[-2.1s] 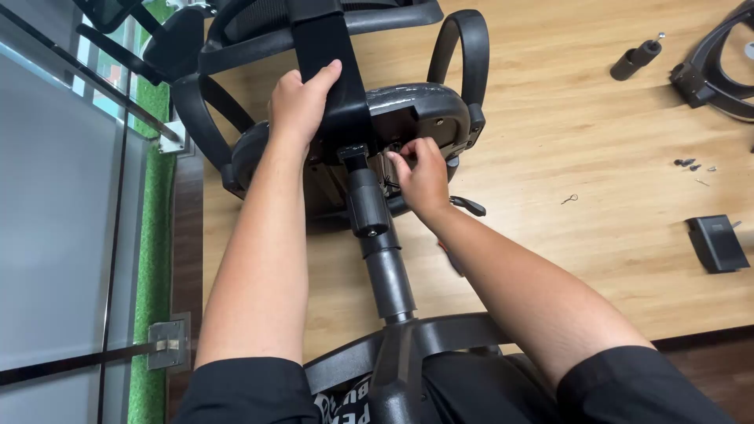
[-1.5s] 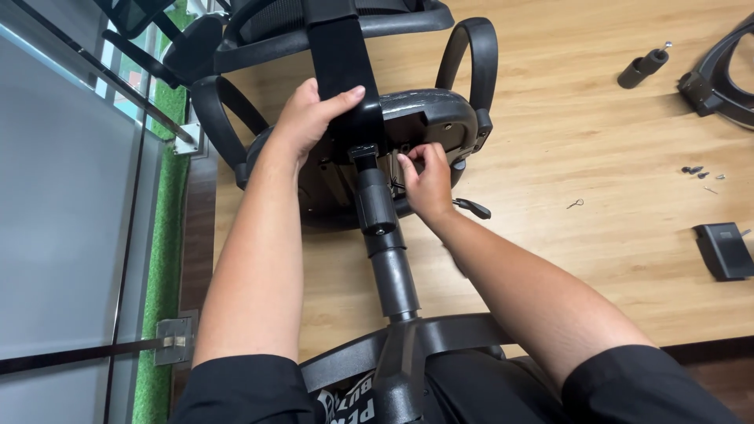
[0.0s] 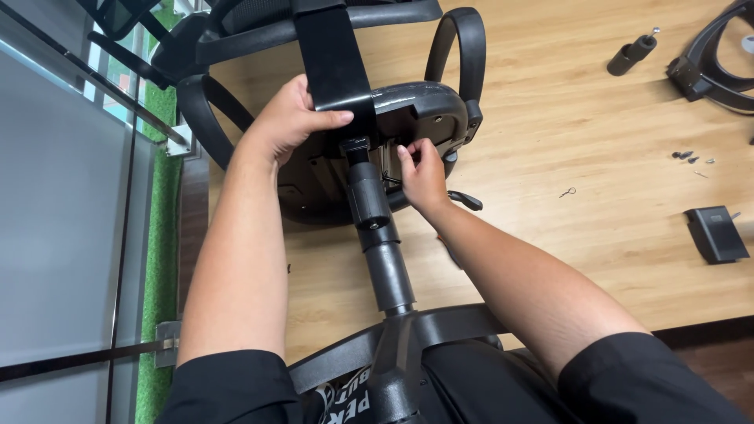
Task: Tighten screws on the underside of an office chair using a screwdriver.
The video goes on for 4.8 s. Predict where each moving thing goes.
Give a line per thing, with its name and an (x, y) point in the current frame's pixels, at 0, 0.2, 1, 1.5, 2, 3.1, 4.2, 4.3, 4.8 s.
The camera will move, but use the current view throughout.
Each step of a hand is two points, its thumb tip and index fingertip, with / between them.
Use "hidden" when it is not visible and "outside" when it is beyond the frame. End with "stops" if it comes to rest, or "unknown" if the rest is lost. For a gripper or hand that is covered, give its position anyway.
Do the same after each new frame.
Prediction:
left hand: (350, 115)/(333, 85) (344, 118)/(332, 88) (340, 127)/(333, 95) (338, 129)/(338, 91) (337, 128)/(338, 90) (337, 129)/(341, 88) (335, 128)/(333, 94) (334, 128)/(334, 93) (336, 127)/(321, 103)
right hand: (398, 147)/(409, 152) (396, 146)/(409, 147) (393, 146)/(407, 147) (392, 142)/(408, 143) (399, 134)/(395, 152) (397, 139)/(394, 150) (405, 136)/(390, 151) stops

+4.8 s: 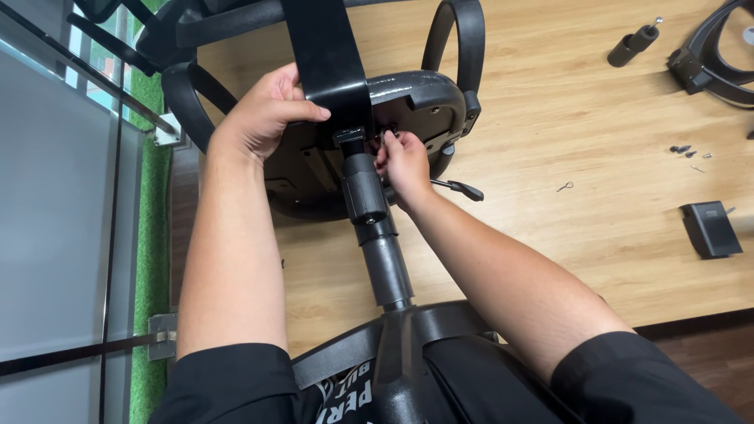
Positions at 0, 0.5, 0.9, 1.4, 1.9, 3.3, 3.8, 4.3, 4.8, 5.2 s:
black office chair: (349, 126) (350, 128) (350, 127) (348, 128) (349, 128) (334, 137) stops
small black screw: (390, 132) (395, 131) (397, 131) (392, 130) (394, 130) (344, 64) (342, 57) (347, 57) (366, 57) (387, 150)
left hand: (327, 114)/(311, 88) (327, 116)/(312, 91) (329, 114)/(309, 92) (325, 115)/(322, 88) (326, 116)/(299, 95) (341, 97)/(328, 68) (358, 148)/(335, 113) (353, 134)/(330, 115) (350, 128)/(332, 119) (348, 126)/(334, 111)
right hand: (387, 130)/(380, 142) (392, 130)/(392, 138) (404, 126)/(388, 139) (400, 124)/(385, 146) (402, 125)/(387, 143) (357, 49)/(355, 71) (352, 46)/(362, 70) (358, 42)/(363, 71) (376, 49)/(369, 65) (384, 154)/(386, 163)

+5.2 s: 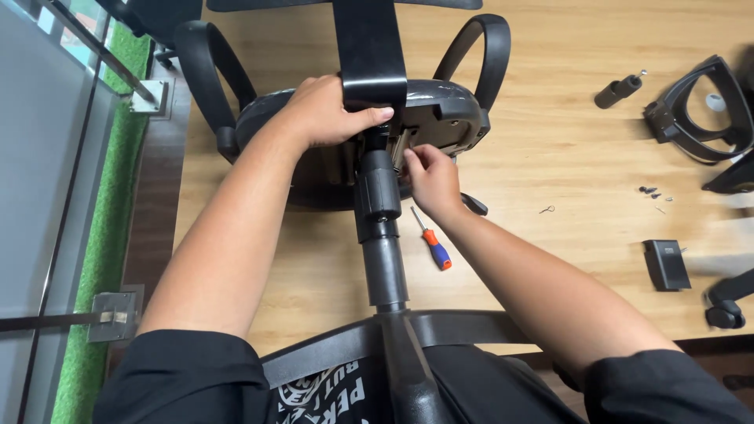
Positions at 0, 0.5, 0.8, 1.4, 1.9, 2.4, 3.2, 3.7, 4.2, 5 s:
small black screw: (409, 147) (413, 138) (411, 136) (416, 135) (414, 139) (416, 139) (417, 135) (415, 129) (411, 131) hidden
left hand: (389, 116)/(371, 100) (388, 114)/(367, 107) (386, 106)/(368, 106) (386, 103)/(369, 114) (385, 103)/(367, 117) (385, 105)/(364, 118) (379, 90)/(355, 117) (382, 89)/(341, 123) (381, 91)/(344, 124) (381, 90)/(348, 120)
right hand: (406, 151)/(404, 160) (411, 142)/(410, 147) (411, 138)/(413, 137) (413, 136)/(419, 139) (410, 141)/(419, 140) (413, 140)/(419, 138) (413, 137)/(420, 134) (415, 129)/(411, 139) (411, 130)/(401, 144) (416, 155)/(402, 167)

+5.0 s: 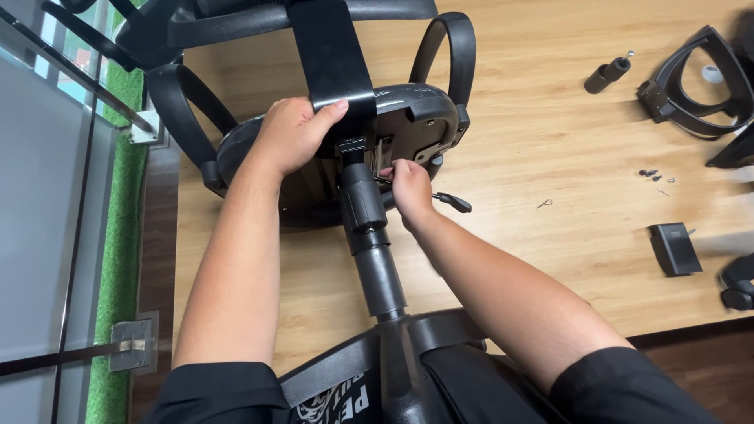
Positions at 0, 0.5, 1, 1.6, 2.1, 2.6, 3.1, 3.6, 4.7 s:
left hand: (345, 104)/(320, 135) (346, 107)/(327, 135) (369, 151)/(348, 112) (359, 138)/(346, 121) (359, 138)/(344, 126) (358, 137)/(341, 126) (359, 138)/(343, 126) (359, 140)/(338, 131) (358, 138)/(338, 130)
right hand: (398, 160)/(386, 173) (362, 201)/(353, 214) (367, 198)/(357, 212) (368, 200)/(359, 210) (378, 199)/(361, 213) (391, 151)/(396, 156) (388, 140)/(393, 150) (395, 135)/(381, 162) (383, 145)/(394, 147)

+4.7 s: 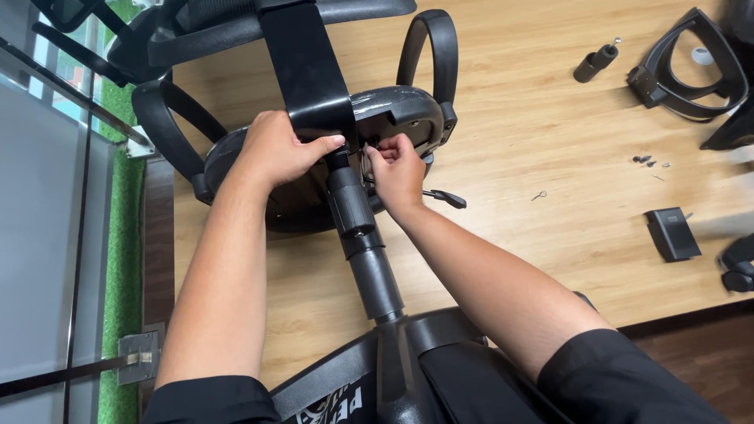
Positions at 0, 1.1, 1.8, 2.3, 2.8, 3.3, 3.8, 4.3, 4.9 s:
left hand: (339, 142)/(320, 136) (339, 144)/(316, 141) (339, 144)/(313, 143) (339, 144)/(305, 151) (339, 145)/(305, 150) stops
right hand: (369, 147)/(380, 149) (383, 137)/(372, 156) (382, 137)/(368, 164) (384, 133)/(377, 152) (385, 136)/(370, 156) (389, 135)/(375, 150) (392, 136)/(374, 160) (380, 138)/(370, 153) (390, 134)/(371, 157)

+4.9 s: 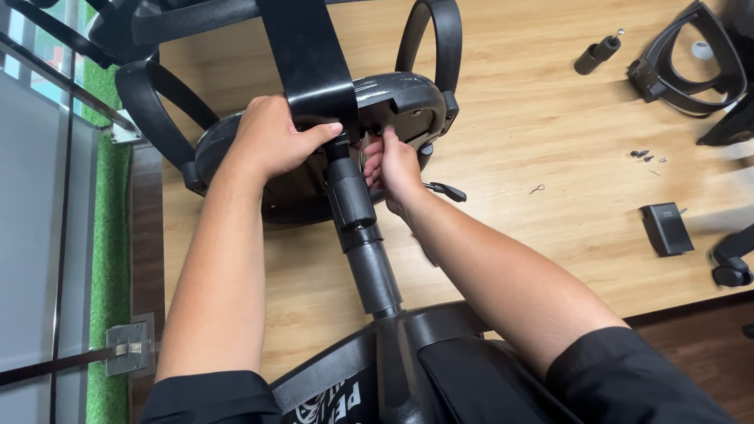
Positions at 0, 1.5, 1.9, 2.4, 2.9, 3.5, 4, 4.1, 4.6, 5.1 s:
black office chair: (335, 126) (334, 129) (336, 129) (335, 131) (333, 132) (327, 139) stops
left hand: (336, 133)/(303, 135) (339, 134)/(303, 139) (338, 134)/(304, 141) (339, 135)/(310, 135) (334, 135)/(309, 138) (333, 134)/(315, 126) (331, 136)/(317, 129) (338, 131)/(319, 127) (336, 130)/(312, 134) (311, 112)/(303, 86)
right hand: (390, 128)/(370, 150) (384, 129)/(367, 144) (391, 127)/(373, 142) (382, 128)/(372, 142) (387, 129)/(374, 142) (293, 63)/(307, 63) (303, 56)/(315, 76) (306, 54)/(317, 74) (305, 47)/(310, 68) (307, 48)/(312, 70)

